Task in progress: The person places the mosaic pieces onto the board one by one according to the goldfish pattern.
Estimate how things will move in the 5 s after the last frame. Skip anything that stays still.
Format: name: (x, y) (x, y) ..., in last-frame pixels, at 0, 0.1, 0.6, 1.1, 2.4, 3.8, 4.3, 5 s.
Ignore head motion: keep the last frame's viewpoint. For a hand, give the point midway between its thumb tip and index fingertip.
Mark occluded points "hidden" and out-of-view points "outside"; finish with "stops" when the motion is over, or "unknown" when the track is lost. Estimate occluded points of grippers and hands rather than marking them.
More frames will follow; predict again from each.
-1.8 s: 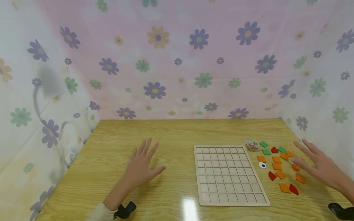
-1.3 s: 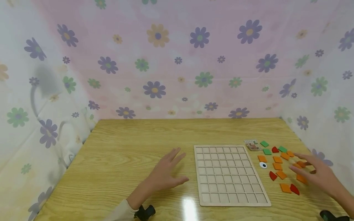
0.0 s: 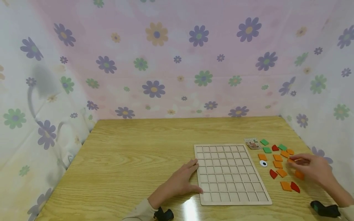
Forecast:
orange round mosaic piece: (291, 161) (287, 160) (266, 157) (239, 155) (205, 162) (202, 163) stops
right hand: (293, 163) (289, 162) (268, 158) (242, 157) (206, 164) (229, 159) (246, 159) (270, 154)

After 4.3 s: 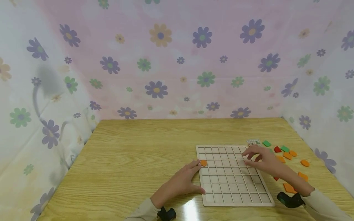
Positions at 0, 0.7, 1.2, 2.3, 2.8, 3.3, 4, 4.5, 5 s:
orange round mosaic piece: (305, 163) hidden hidden (305, 162) (296, 159) (280, 157) (260, 160) (244, 164) (231, 168)
right hand: (248, 160) (273, 155) (288, 157) (307, 163) (299, 160) (283, 159) (263, 161) (247, 165) (233, 169)

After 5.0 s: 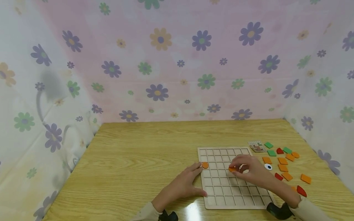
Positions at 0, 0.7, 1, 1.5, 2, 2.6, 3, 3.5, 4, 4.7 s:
orange round mosaic piece: (232, 169) (219, 176) (215, 178) (209, 182) stops
right hand: (234, 171) (221, 178) (217, 181) (210, 185) (210, 184) (227, 176) (241, 172) (261, 167) (279, 162) (296, 157)

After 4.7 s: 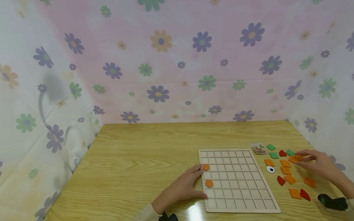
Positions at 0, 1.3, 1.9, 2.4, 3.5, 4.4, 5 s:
orange round mosaic piece: (299, 157) (298, 157) (284, 157) (270, 158) (243, 169) (226, 187) (220, 193)
right hand: (299, 159) (301, 158) (288, 159) (273, 160) (246, 170) (227, 189) (221, 197)

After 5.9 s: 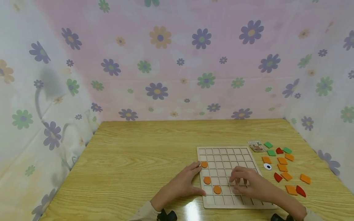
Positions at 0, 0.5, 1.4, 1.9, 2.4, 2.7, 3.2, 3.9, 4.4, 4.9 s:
red quarter-circle mosaic piece: (278, 177) (278, 177) (278, 177) (276, 177) (274, 175) (273, 174) (269, 173) (249, 168) (239, 166) (232, 165)
right hand: (234, 187) (253, 177) (279, 177) (278, 179) (276, 178) (275, 177) (271, 176) (251, 170) (241, 169) (235, 169)

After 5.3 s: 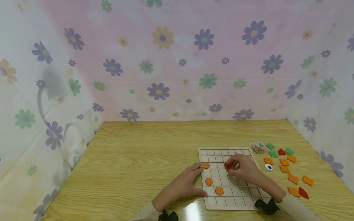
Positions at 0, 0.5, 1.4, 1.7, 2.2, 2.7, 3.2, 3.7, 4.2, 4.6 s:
red quarter-circle mosaic piece: (228, 166) (223, 166) (221, 164) (221, 164) (221, 164) (221, 164) (218, 164) (219, 164) stops
right hand: (232, 169) (224, 168) (226, 165) (225, 166) (224, 166) (224, 167) (220, 167) (219, 168) (222, 168) (223, 167)

